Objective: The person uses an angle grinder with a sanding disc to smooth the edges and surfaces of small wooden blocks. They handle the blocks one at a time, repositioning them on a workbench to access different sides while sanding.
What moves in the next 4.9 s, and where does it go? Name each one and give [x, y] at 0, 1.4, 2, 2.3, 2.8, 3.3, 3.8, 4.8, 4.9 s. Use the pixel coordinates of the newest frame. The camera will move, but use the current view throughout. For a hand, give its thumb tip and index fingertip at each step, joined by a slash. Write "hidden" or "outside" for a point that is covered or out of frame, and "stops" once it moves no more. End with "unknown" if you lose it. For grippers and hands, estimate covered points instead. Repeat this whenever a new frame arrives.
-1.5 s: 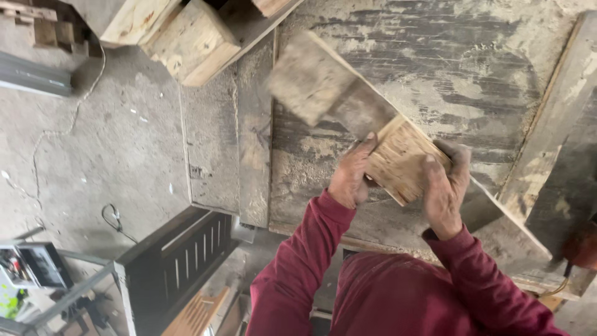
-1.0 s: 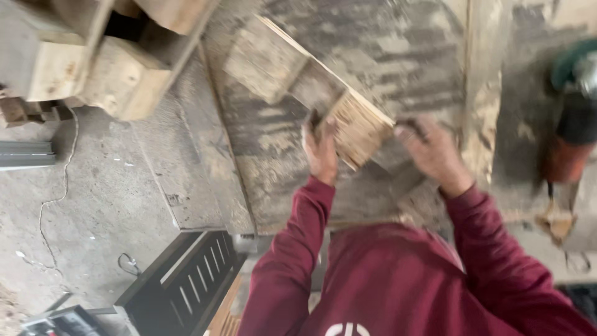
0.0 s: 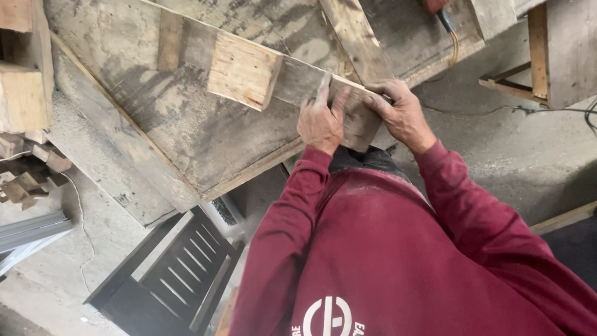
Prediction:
wooden plank with three blocks: [244, 71] [224, 53] [239, 26] [246, 9] outside outside [318, 40] [367, 103] [367, 103]
angle grinder with sanding disc: [436, 5] [436, 5] [436, 5] [436, 5] outside [405, 45] [431, 186] [421, 213] [426, 209]
left hand: [347, 99]/[328, 82] [274, 96]/[220, 56] [283, 101]/[235, 45] [366, 120]/[368, 98] [379, 97]/[378, 85] [372, 102]/[374, 91] [378, 154]/[394, 119] [356, 247]/[402, 221] [361, 249]/[393, 243]
right hand: [369, 103]/[369, 92] [325, 124]/[344, 101] [345, 125]/[355, 110] [366, 19]/outside outside [391, 64]/[406, 38] [410, 193]/[408, 178] [412, 214]/[409, 203] [413, 211]/[411, 204]

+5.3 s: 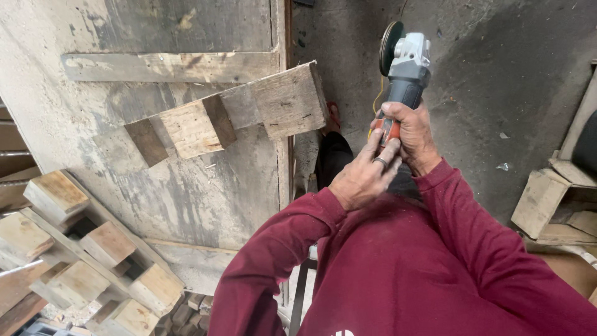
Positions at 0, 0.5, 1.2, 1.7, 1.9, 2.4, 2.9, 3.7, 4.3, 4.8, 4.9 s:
wooden plank with three blocks: [198, 127] [206, 130] [210, 130] [208, 126] [209, 125] [209, 129] [206, 135] [207, 132] [210, 132] [207, 128] [206, 128]
angle grinder with sanding disc: [403, 91] [393, 135] [390, 163] [388, 157] [389, 159] [391, 164] [389, 162] [387, 148] [391, 142] [388, 129] [386, 122]
left hand: [385, 171]/[398, 155] [298, 82]/[292, 70] [297, 71]/[293, 74] [297, 71]/[294, 75] [298, 71]/[293, 76] [294, 69]/[289, 70] [273, 85]/[265, 73] [273, 81]/[274, 78] stops
right hand: [388, 106]/[387, 102] [382, 155]/[379, 141] [381, 177]/[376, 156] [378, 175]/[375, 158] [379, 177]/[375, 159] [377, 179]/[374, 161] [379, 174]/[372, 153] [376, 164]/[374, 151] [378, 156]/[372, 142] [375, 144]/[373, 141] [374, 141]/[371, 137]

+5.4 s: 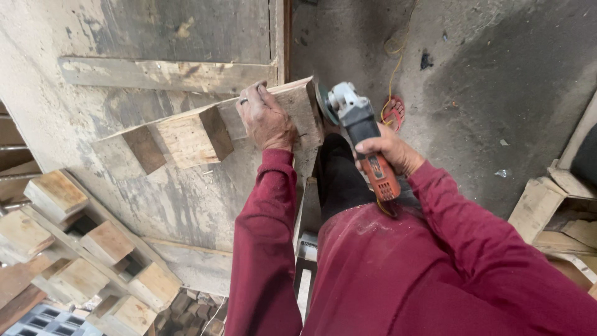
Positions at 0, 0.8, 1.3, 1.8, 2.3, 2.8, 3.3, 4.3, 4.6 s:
angle grinder with sanding disc: [362, 133] [360, 125] [361, 134] [362, 132] [363, 135] [360, 121] [365, 133] [362, 128] [365, 141]
right hand: [361, 145]/[358, 138] [357, 138]/[356, 127] [358, 150]/[352, 131] [357, 152]/[356, 130] [359, 151]/[355, 128] [359, 140]/[356, 123] [362, 142]/[357, 132] [358, 140]/[355, 128] [363, 162]/[356, 137]

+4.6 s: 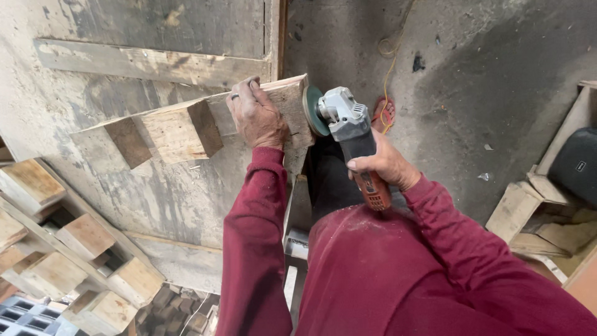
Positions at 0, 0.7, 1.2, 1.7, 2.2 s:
angle grinder with sanding disc: [357, 145] [360, 160] [361, 152] [361, 149] [365, 180]
right hand: [355, 165]/[349, 140] [357, 180]/[352, 159] [357, 175]/[355, 147] [357, 166]/[355, 147] [360, 195]/[356, 171]

